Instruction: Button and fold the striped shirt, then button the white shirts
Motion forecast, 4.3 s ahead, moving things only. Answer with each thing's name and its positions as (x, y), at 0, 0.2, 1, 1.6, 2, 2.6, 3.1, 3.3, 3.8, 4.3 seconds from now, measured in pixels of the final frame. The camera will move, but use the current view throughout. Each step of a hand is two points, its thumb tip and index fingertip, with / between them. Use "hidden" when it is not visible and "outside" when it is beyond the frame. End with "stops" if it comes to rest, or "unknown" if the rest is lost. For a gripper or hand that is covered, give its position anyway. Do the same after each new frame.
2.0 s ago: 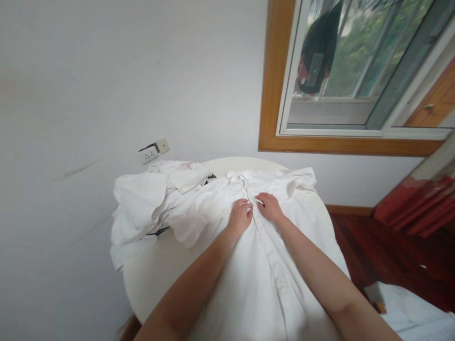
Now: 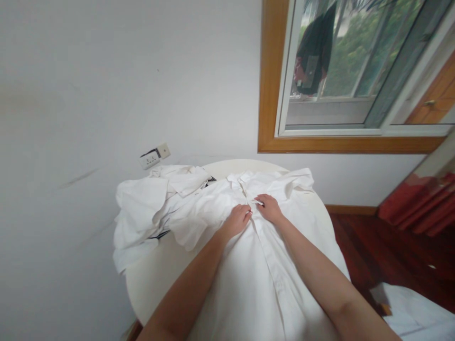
left hand: (250, 214)/(252, 213) (251, 213)/(251, 214) (250, 212)/(252, 214) (246, 209)/(244, 210) (257, 228)/(259, 226) (249, 226)/(258, 224) (242, 218)/(249, 217) (246, 216)/(250, 218) (250, 217)/(254, 214) (250, 217)/(252, 214)
right hand: (258, 204)/(255, 200) (258, 205)/(254, 200) (258, 205)/(254, 200) (265, 200)/(260, 195) (265, 195)/(260, 191) (264, 220)/(254, 221) (255, 212)/(251, 216) (257, 212)/(256, 216) (259, 208)/(259, 213) (258, 212)/(257, 216)

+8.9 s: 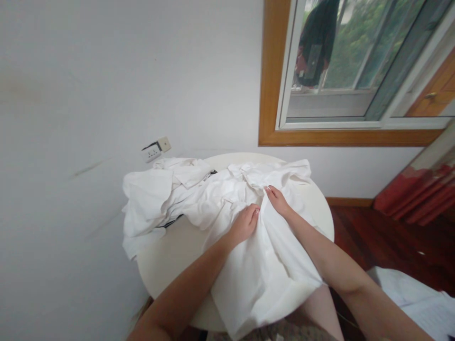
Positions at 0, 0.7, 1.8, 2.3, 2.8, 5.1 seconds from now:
white button-up shirt: (259, 233) (259, 232) (261, 233) (261, 234) (257, 230) (165, 197)
left hand: (257, 213)/(262, 213) (258, 213)/(261, 213) (259, 215)/(258, 215) (254, 215)/(258, 213) (239, 208)/(225, 193) (175, 167)/(151, 152)
right hand: (266, 188)/(269, 195) (271, 185)/(275, 193) (268, 187)/(273, 195) (274, 186)/(275, 193) (273, 193)/(284, 181) (278, 213)/(270, 210)

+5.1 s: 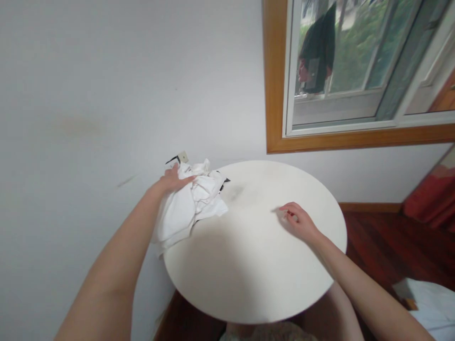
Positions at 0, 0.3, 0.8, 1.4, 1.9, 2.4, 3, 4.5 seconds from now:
white button-up shirt: (186, 201) (183, 202) (177, 203) (177, 203) (177, 203) (177, 203) (177, 203) (259, 219)
left hand: (194, 175)/(175, 163) (188, 167)/(170, 160) (260, 216)/(250, 199) (260, 221)/(253, 208) unknown
right hand: (287, 213)/(279, 211) (289, 210)/(283, 207) (277, 216)/(279, 200) unknown

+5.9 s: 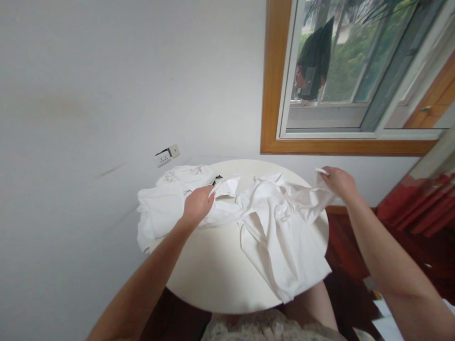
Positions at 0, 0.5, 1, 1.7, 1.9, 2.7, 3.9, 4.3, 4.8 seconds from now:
white button-up shirt: (277, 227) (276, 233) (260, 237) (263, 246) (267, 248) (268, 245) (260, 262) (262, 258) (261, 257)
left hand: (213, 196)/(214, 190) (244, 209)/(237, 204) (219, 171)/(223, 167) (224, 199)/(220, 194) (218, 193)/(218, 185) (248, 214)/(243, 202) (248, 204)/(249, 202) (251, 210)/(251, 201) (244, 204)/(243, 197)
right hand: (322, 176)/(323, 174) (277, 205)/(276, 200) (289, 209)/(290, 200) (281, 209)/(284, 206) (292, 209)/(295, 210) (314, 198)/(306, 194) (268, 222)/(270, 211) (265, 207)/(268, 200) (265, 201)/(262, 198)

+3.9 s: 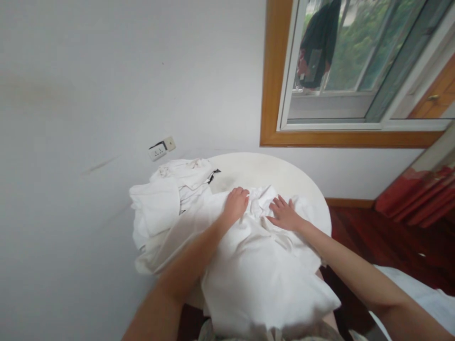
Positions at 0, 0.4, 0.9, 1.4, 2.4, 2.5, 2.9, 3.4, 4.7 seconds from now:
white button-up shirt: (259, 258) (261, 254) (260, 253) (259, 256) (257, 248) (258, 246) (256, 241) (257, 244) (258, 245)
left hand: (247, 199)/(248, 197) (250, 205)/(250, 196) (243, 200)/(242, 192) (246, 210)/(246, 201) (247, 195)/(248, 193) (249, 188)/(252, 187) (252, 192)/(255, 187) stops
right hand: (267, 217)/(269, 207) (264, 202)/(267, 195) (265, 196)/(262, 193) (258, 206)/(258, 194) (267, 196)/(263, 191) (265, 192)/(261, 188) (259, 190)/(256, 192) (259, 191)/(260, 194) (256, 190)/(260, 189)

